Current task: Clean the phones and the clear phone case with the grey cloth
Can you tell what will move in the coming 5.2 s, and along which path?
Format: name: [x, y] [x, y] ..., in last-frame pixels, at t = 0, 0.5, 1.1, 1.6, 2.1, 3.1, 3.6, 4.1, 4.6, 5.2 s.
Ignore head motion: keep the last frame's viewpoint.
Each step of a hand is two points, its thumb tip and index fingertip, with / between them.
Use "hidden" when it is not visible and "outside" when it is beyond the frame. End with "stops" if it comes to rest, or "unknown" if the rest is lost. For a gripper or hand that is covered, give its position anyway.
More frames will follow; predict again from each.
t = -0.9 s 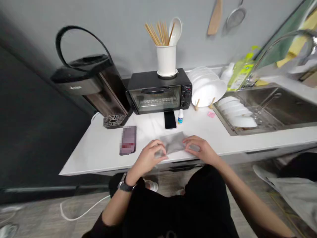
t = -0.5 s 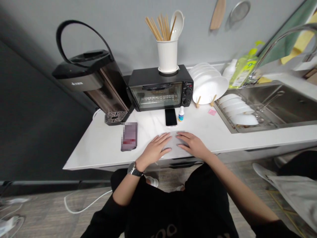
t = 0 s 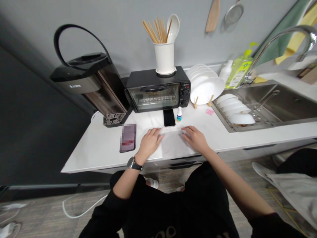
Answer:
grey cloth: [173, 144] [174, 143] [173, 137] [172, 143] [171, 143] [171, 142] [170, 142] [171, 141] [174, 140] [174, 140]
small spray bottle with blue label: [179, 115] [179, 115] [179, 115] [179, 115] [179, 115] [179, 115] [179, 115] [179, 115] [179, 115] [184, 161]
left hand: [163, 137]/[162, 130] [163, 137]/[165, 131] [163, 133]/[160, 137] [164, 136]/[164, 128] [169, 153]/[169, 134] [167, 158]/[164, 132] [167, 156]/[164, 131] [166, 156]/[172, 141] [170, 154]/[175, 143] [180, 160]/[178, 158]
right hand: [183, 134]/[181, 131] [180, 134]/[183, 133] [185, 128]/[185, 128] [180, 135]/[179, 128] [176, 151]/[172, 134] [176, 153]/[175, 130] [177, 153]/[176, 129] [179, 155]/[172, 138] [181, 117]/[186, 107] [179, 167]/[180, 163]

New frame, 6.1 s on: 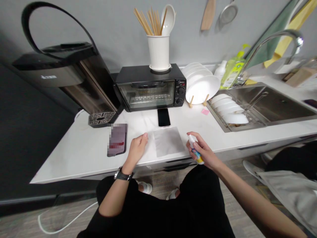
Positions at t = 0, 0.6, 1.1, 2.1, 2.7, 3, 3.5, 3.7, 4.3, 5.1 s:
small spray bottle with blue label: [195, 149] hidden hidden [191, 107] stops
black smartphone: [163, 117] [163, 117] [163, 117] [163, 117] [165, 115] [163, 117] [165, 118] [166, 119] [164, 111] [145, 109]
clear phone case: hidden hidden hidden hidden hidden hidden [166, 119] [167, 119] [166, 112] [160, 114]
left hand: [147, 134]/[146, 145] [149, 136]/[146, 146] [152, 138]/[147, 146] [165, 142]/[166, 138] [170, 116]/[159, 114] [162, 124]/[160, 112] [164, 126]/[164, 113] [165, 127]/[165, 114] [166, 118]/[159, 105] [148, 103]/[148, 99]
right hand: [192, 142]/[186, 134] [176, 135]/[168, 132] [176, 135]/[169, 134] [185, 111]/[191, 98] [191, 127]/[190, 124] [176, 115]/[174, 114] [170, 107]/[169, 115] [170, 107]/[170, 115] [173, 105]/[168, 107] [172, 104]/[169, 106]

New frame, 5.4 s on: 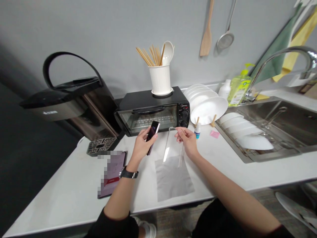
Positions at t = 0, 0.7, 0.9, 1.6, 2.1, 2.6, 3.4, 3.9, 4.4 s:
grey cloth: [174, 178] [174, 178] [174, 178] [168, 182] [198, 165] [178, 162] [172, 173] [169, 171] [169, 171]
black smartphone: [152, 135] [169, 144] [167, 144] [165, 146] stops
clear phone case: [174, 147] [173, 152] [168, 156] [160, 182] [160, 178] [167, 175] [177, 171] [179, 170] [180, 171]
left hand: [157, 135]/[153, 127] [170, 151]/[172, 142] [162, 146]/[164, 136] [163, 199]/[154, 171] [156, 193]/[154, 171] [172, 186]/[162, 156] stops
right hand: [178, 130]/[176, 129] [177, 135]/[174, 132] [177, 142]/[176, 139] [176, 163]/[173, 161] [204, 157]/[204, 162] [169, 192]/[166, 174] [175, 197]/[169, 185] [168, 200]/[164, 188] [161, 201]/[160, 189]

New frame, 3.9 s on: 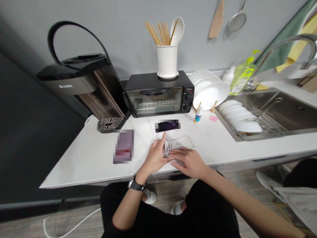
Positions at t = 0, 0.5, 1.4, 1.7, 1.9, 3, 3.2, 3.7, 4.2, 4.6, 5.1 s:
grey cloth: [171, 146] [171, 146] [182, 140] [181, 146] [183, 139] [180, 138] [171, 147] [169, 145] [169, 146] [181, 138] [186, 138]
clear phone case: [180, 145] [181, 146] [172, 149] [171, 150] [172, 147] [171, 148] [180, 146] [179, 145] [181, 145] [172, 149] [174, 148]
right hand: [171, 165]/[168, 158] [165, 165]/[164, 158] [175, 155]/[175, 145] [181, 161]/[176, 156] [177, 155]/[177, 146] [172, 158]/[173, 147] [170, 169]/[166, 159] [163, 168]/[161, 159] [163, 167]/[162, 155] [177, 154]/[175, 146] [181, 152]/[179, 145]

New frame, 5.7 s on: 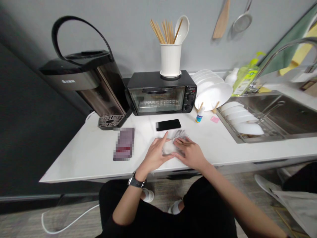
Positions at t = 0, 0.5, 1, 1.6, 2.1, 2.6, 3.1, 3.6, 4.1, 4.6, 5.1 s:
grey cloth: [179, 137] [178, 137] [179, 137] [168, 146] [168, 145] [173, 141] [179, 139] [183, 138] [186, 139] [187, 140] [185, 142]
clear phone case: [171, 147] [170, 148] [171, 148] [181, 144] [180, 143] [179, 144] [172, 147] stops
right hand: [173, 155]/[171, 146] [171, 156]/[171, 146] [171, 156]/[172, 146] [162, 164]/[163, 153] [163, 162]/[164, 150] [167, 160]/[168, 148] [169, 156]/[171, 145] [175, 152]/[176, 143] [183, 150]/[180, 144] [185, 150]/[182, 147] [185, 151]/[181, 149]

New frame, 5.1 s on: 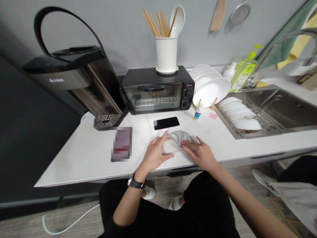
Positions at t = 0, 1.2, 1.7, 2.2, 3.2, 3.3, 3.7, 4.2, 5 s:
grey cloth: [183, 139] [178, 137] [179, 135] [183, 134] [186, 134] [180, 135] [186, 137] [183, 138] [169, 154]
clear phone case: [172, 145] [170, 145] [171, 146] [173, 144] [175, 144] [171, 146] [175, 145] [174, 146] [180, 144]
right hand: [184, 148]/[179, 146] [171, 155]/[171, 142] [173, 155]/[173, 140] [176, 152]/[177, 140] [185, 150]/[182, 142] [172, 158]/[172, 143] [187, 147]/[184, 144] [188, 150]/[183, 148] [163, 169]/[164, 150]

